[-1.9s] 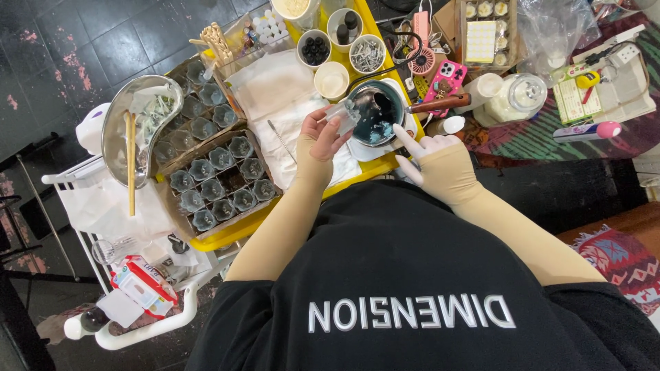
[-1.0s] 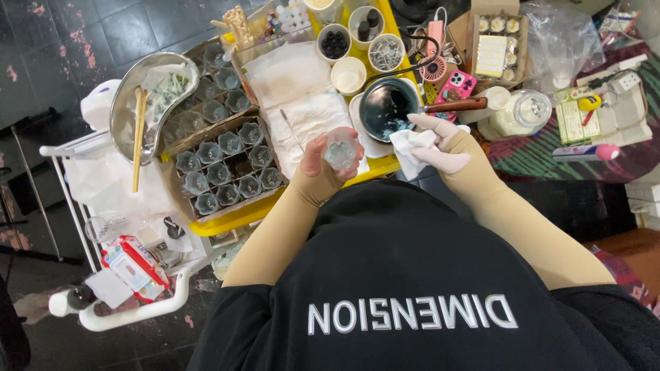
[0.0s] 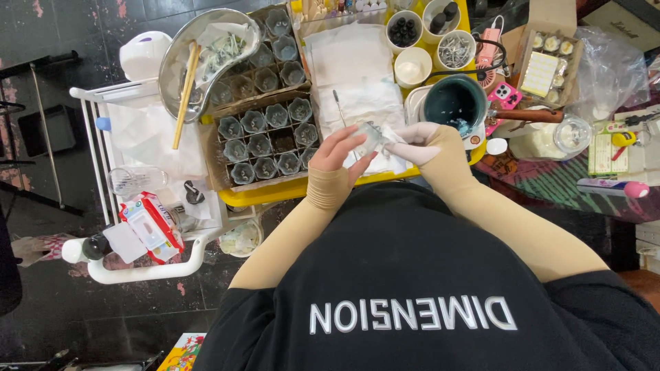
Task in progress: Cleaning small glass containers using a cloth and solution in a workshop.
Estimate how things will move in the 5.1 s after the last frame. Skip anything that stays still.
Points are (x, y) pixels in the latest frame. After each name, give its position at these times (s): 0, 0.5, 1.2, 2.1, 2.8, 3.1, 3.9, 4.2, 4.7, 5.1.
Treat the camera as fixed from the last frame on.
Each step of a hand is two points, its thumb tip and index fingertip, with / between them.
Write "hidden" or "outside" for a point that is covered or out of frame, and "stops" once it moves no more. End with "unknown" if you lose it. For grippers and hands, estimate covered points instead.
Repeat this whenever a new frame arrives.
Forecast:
small faceted glass container: (367, 139) (333, 143) (331, 139) (317, 154) (287, 141) (276, 136) stops
small faceted glass container: (289, 164) (289, 164) (289, 164) (289, 164) (289, 164) (289, 164) (289, 164) (294, 157) (292, 147) (321, 137)
white wiping cloth: (390, 150) (342, 143) (351, 136) (354, 151) (351, 153) (366, 161) (365, 165) (367, 167) (375, 170) (392, 167)
left hand: (373, 157)/(363, 138) (345, 161)/(317, 105) (335, 162)/(323, 125) (304, 142)/(323, 146) (303, 150)/(291, 129) (292, 141)/(275, 114) (295, 167)/(267, 150) (300, 173)/(279, 161) (288, 160)/(269, 145) (299, 127)/(335, 128)
right hand: (391, 146)/(389, 138) (358, 158)/(345, 138) (354, 143)/(346, 127) (373, 160)/(357, 150) (368, 154)/(358, 139) (378, 159)/(364, 147) (368, 168)/(361, 151) (371, 167)/(363, 153) (380, 163)/(368, 158) (396, 163)/(385, 149)

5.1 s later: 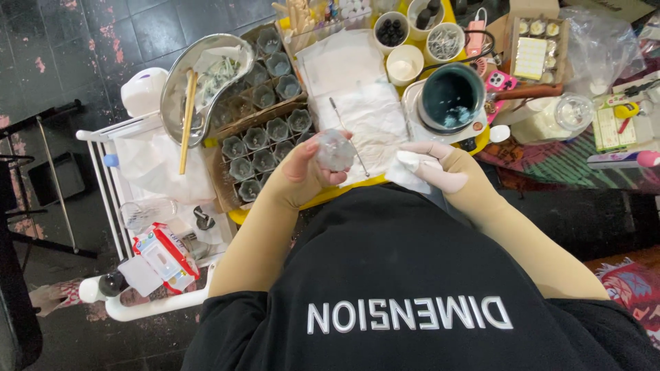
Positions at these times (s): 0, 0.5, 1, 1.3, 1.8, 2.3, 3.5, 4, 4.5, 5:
small faceted glass container: (335, 150) (454, 98) (494, 89) (489, 85) (487, 86) (486, 94) (349, 113) (337, 116) (334, 119) (351, 119)
white wiping cloth: (409, 171) (450, 162) (466, 145) (458, 147) (459, 150) (444, 112) (389, 137) (375, 166) (383, 164) (397, 163)
left hand: (313, 143)/(347, 139) (405, 119)/(403, 108) (434, 134)/(425, 107) (437, 131)/(423, 105) (422, 128)/(412, 106) (431, 138)/(421, 111) (360, 141)/(337, 113) (365, 144)/(346, 118) (364, 147)/(349, 118) (373, 151)/(354, 119)
right hand: (413, 167)/(399, 154) (456, 157)/(445, 112) (475, 133)/(445, 105) (460, 141)/(444, 101) (461, 147)/(453, 108) (459, 122)/(450, 90) (402, 131)/(384, 128) (381, 158)/(360, 114) (388, 152)/(358, 122) (402, 148)/(368, 120)

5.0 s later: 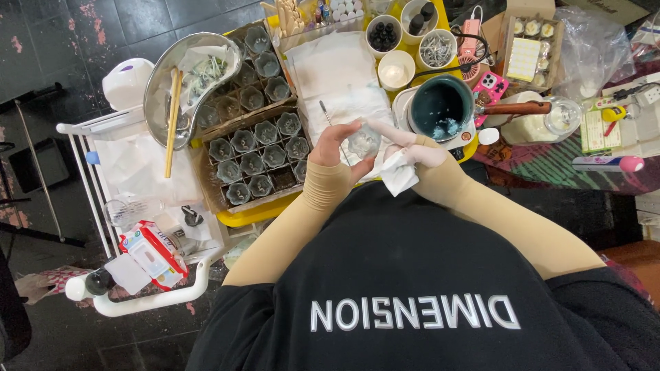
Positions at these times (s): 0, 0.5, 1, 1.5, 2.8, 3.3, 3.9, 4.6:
small faceted glass container: (360, 143) (361, 149) (374, 138) (395, 140) (387, 152) (374, 138) (364, 137) (367, 141)
white wiping cloth: (398, 173) (400, 181) (447, 180) (448, 168) (429, 189) (398, 191) (431, 169) (437, 158)
left hand: (372, 160)/(353, 127) (376, 161)/(357, 130) (381, 154)/(358, 113) (403, 157)/(382, 112) (396, 173)/(380, 134) (387, 154)/(365, 117) (374, 154)/(348, 110) (377, 160)/(354, 110)
right hand: (404, 158)/(368, 127) (405, 169)/(371, 138) (457, 169)/(434, 128) (457, 168)/(453, 128) (435, 179)/(409, 135) (403, 185)/(390, 124) (440, 162)/(437, 114) (442, 161)/(441, 125)

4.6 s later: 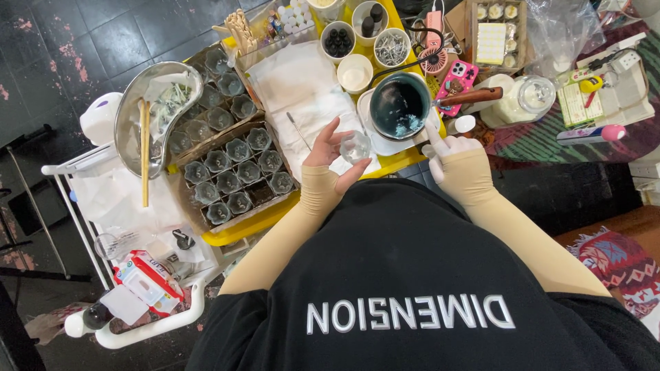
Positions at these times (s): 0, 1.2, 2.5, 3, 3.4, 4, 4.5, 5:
small faceted glass container: (355, 147) (354, 160) (348, 168) (348, 166) (358, 176) (268, 174) (266, 188) (268, 183)
white wiping cloth: (429, 153) (359, 134) (362, 163) (381, 140) (373, 156) (372, 161) stops
left hand: (368, 164)/(337, 118) (368, 176)/(325, 132) (354, 177)/(325, 130) (352, 182)/(347, 141) (367, 188)/(357, 158) (288, 178)/(261, 160) (289, 190)/(259, 180) (239, 157)/(211, 148)
right hand: (434, 155)/(428, 119) (377, 146)/(357, 128) (387, 179)/(356, 169) (398, 144)/(388, 130) (372, 181)/(364, 154) (388, 142)/(362, 139) (379, 141)/(358, 139) (380, 140)/(360, 134)

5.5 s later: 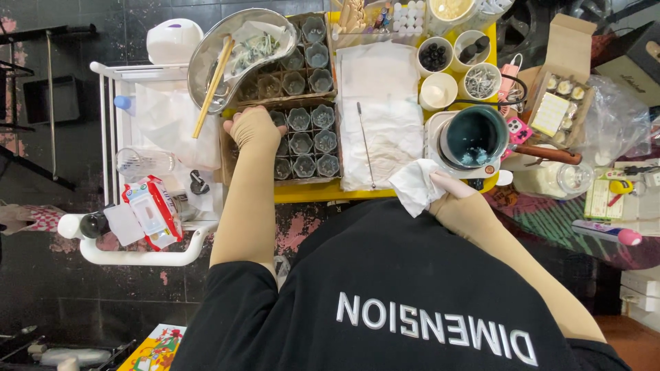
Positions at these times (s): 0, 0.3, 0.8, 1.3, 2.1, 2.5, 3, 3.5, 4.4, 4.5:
small faceted glass container: (276, 120) (280, 117) (351, 139) (458, 165) (418, 166) (370, 170) (337, 175) (314, 178) (325, 171) (329, 171)
white wiping cloth: (416, 185) (415, 184) (419, 187) (435, 181) (440, 161) (401, 174) (359, 177) (334, 175) (350, 168) (350, 166)
left hand: (286, 132)/(260, 119) (289, 133)/(260, 119) (312, 137)/(331, 130) (385, 166)/(393, 145) (390, 177)/(379, 151) (345, 158)/(368, 156) (336, 174)/(345, 161) (333, 187)/(335, 167) (328, 154)/(354, 160) (332, 154)/(358, 158)
right hand: (420, 196)/(419, 177) (437, 172)/(416, 163) (425, 183)/(411, 177) (451, 180)/(430, 174) (449, 162)/(440, 151) (411, 177)/(391, 169) (364, 169)/(353, 156) (339, 183)/(333, 162) (365, 187)/(356, 172) (367, 186)/(357, 174)

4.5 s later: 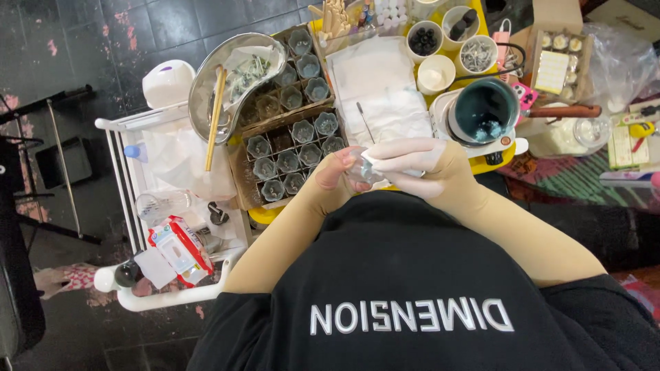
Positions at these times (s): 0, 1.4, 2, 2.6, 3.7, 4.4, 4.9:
small faceted glass container: (363, 168) (400, 160) (393, 158) (394, 154) (400, 150) (395, 152) (284, 140)
white wiping cloth: (373, 161) (398, 147) (399, 158) (411, 153) (419, 160) (409, 156) (408, 153)
left hand: (350, 154)/(375, 152) (404, 177)/(391, 146) (404, 172)/(364, 116) (391, 162)/(365, 119) (405, 166)/(400, 123) (400, 169)/(388, 139) (300, 144)/(273, 133)
right hand: (394, 176)/(382, 166) (408, 146)/(400, 139) (410, 160)/(393, 140) (409, 169)/(397, 129) (420, 166)/(411, 165) (414, 157)/(406, 130) (417, 159)/(410, 137)

